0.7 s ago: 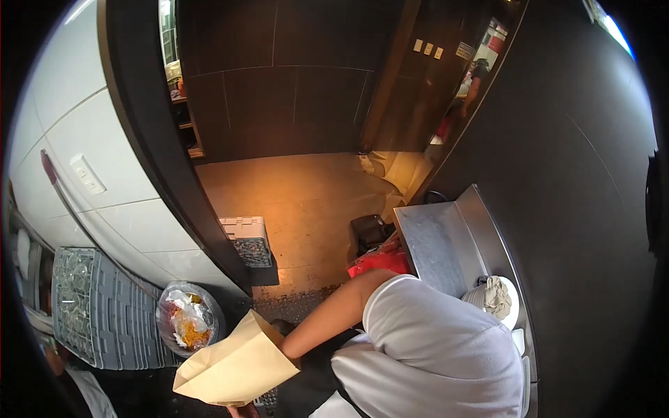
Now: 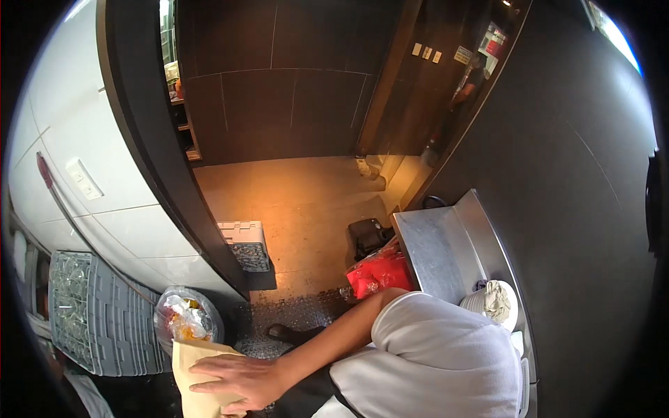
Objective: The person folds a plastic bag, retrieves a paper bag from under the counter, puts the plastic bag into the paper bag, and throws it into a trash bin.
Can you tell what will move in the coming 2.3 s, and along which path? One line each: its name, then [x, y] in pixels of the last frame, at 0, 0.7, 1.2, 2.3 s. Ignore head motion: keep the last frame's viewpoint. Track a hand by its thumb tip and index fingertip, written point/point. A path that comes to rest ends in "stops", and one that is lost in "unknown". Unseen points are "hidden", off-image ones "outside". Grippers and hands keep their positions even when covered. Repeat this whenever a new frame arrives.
tan paper bag: [207, 380] outside [173, 322] [189, 333]
left hand: [220, 401]/[216, 390] outside [241, 410]/[239, 413] [278, 402]/[281, 405]
right hand: [230, 401]/[195, 380] outside [182, 330]/[181, 320] [188, 334]/[187, 328]

